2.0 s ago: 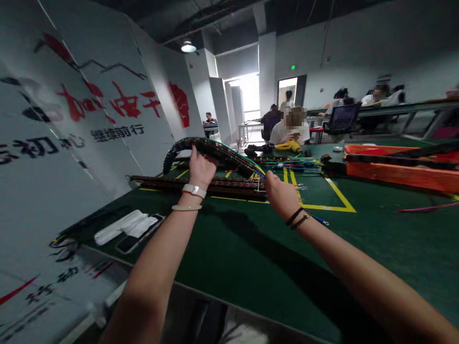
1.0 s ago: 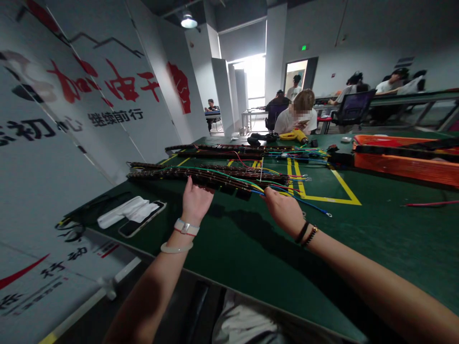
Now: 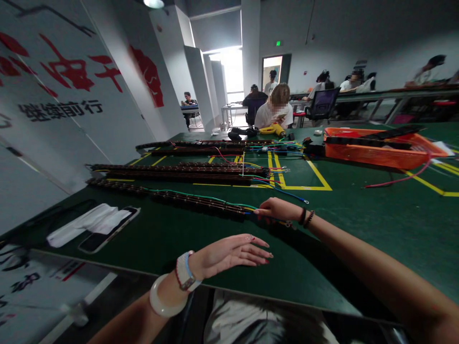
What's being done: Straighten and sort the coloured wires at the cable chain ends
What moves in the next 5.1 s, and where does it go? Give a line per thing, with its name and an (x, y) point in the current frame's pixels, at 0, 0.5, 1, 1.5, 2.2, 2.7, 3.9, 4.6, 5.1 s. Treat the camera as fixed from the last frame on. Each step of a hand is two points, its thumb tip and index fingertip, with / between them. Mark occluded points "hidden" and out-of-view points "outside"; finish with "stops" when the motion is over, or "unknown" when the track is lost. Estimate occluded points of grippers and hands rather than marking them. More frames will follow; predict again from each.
black cable chain with coloured wires: (161, 195) (161, 193) (160, 193) (161, 191) (168, 192) (169, 191) (169, 188) (173, 183) (173, 184)
left hand: (251, 236)/(268, 247) (273, 211)/(286, 228) (266, 207)/(283, 225) (264, 206)/(275, 213) (266, 209)/(274, 210) (265, 209)/(272, 210) (266, 209)/(272, 210) (266, 208)/(272, 208) (265, 205)/(273, 209)
right hand: (255, 213)/(261, 221) (257, 216)/(263, 219) (259, 214)/(263, 218) (262, 214)/(267, 217) (276, 232)/(273, 220) (286, 236)/(290, 233) (287, 205)/(288, 203) (284, 232)/(294, 238) (289, 214)/(299, 223)

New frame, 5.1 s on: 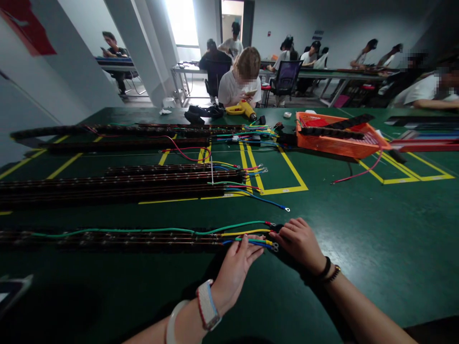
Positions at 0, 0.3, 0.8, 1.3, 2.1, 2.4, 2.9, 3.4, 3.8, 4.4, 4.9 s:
left hand: (249, 235)/(257, 237) (247, 235)/(255, 237) (249, 225)/(256, 227) (250, 227)/(256, 227) (250, 234)/(257, 238) (249, 234)/(258, 238) (251, 234)/(259, 240) (266, 246)/(269, 259) (265, 245)/(269, 257) (259, 242)/(264, 242) (246, 230)/(248, 230)
right hand: (274, 234)/(284, 242) (267, 228)/(277, 235) (264, 218)/(274, 224) (266, 236)/(276, 240) (263, 231)/(273, 237) (266, 230)/(275, 236) (272, 241)/(281, 253) (267, 239)/(278, 248) (249, 239)/(243, 213) (244, 235)/(254, 231) (246, 238)/(243, 235)

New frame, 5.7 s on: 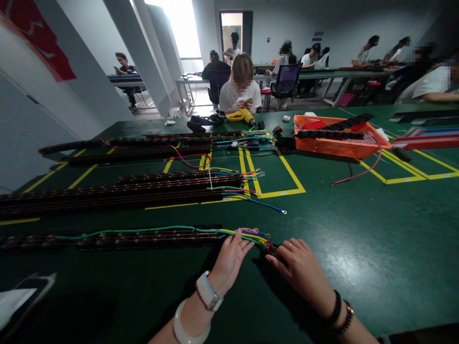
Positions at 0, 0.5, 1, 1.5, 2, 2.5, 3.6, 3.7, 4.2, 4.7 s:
left hand: (242, 229)/(250, 231) (243, 229)/(250, 230) (240, 227)/(250, 228) (242, 230)/(250, 232) (243, 231)/(250, 231) (243, 231)/(250, 231) (245, 232)/(252, 231) (245, 233)/(252, 231) (244, 235)/(250, 240) (244, 235)/(250, 240)
right hand: (270, 255)/(280, 262) (270, 258)/(276, 268) (272, 230)/(278, 236) (258, 211)/(269, 216) (267, 245)/(276, 254) (261, 222)/(270, 231) (260, 244)/(267, 249) (261, 238)/(269, 244) (254, 223)/(264, 228) (260, 228)/(273, 238)

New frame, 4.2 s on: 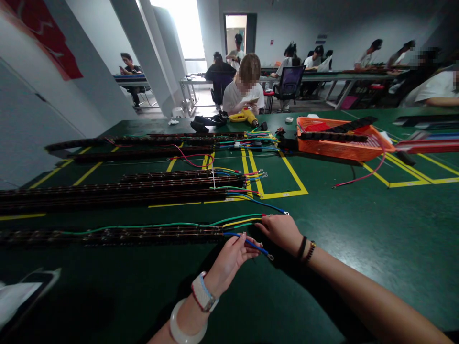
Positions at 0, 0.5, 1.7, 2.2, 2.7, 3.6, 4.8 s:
left hand: (247, 235)/(253, 240) (247, 235)/(253, 240) (258, 244)/(262, 256) (255, 247)/(262, 245) (253, 244)/(260, 241) unknown
right hand: (256, 223)/(266, 229) (263, 228)/(275, 238) (261, 244)/(271, 253) (246, 235)/(246, 221) (243, 240)/(248, 231) (245, 238)/(242, 235) (269, 252)/(279, 257)

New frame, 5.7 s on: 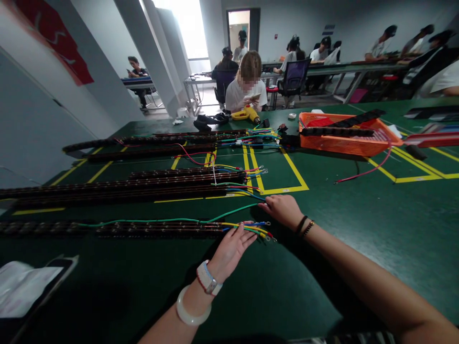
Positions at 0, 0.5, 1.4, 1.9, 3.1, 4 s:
left hand: (245, 224)/(250, 223) (246, 221)/(249, 219) (243, 221)/(251, 222) (244, 223)/(251, 224) (244, 225)/(255, 234) (247, 228)/(258, 242)
right hand: (261, 205)/(270, 207) (263, 209)/(278, 216) (267, 218)/(276, 225) (261, 214)/(272, 224) (260, 223)/(269, 230) (263, 238)/(271, 248)

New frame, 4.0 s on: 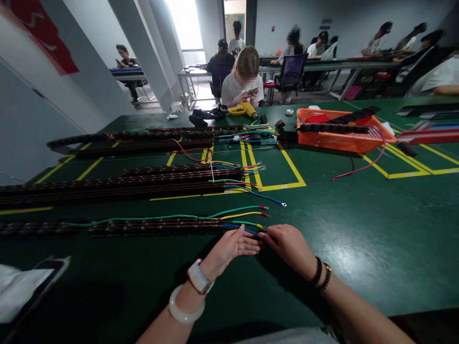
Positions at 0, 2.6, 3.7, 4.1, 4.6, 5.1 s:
black cable chain with coloured wires: (107, 227) (94, 232) (94, 232) (100, 230) (102, 224) (120, 204)
left hand: (246, 225)/(257, 238) (254, 229)/(261, 247) (119, 239)/(126, 233) (131, 227)/(119, 228) (138, 219)/(121, 216) (152, 201)/(141, 196)

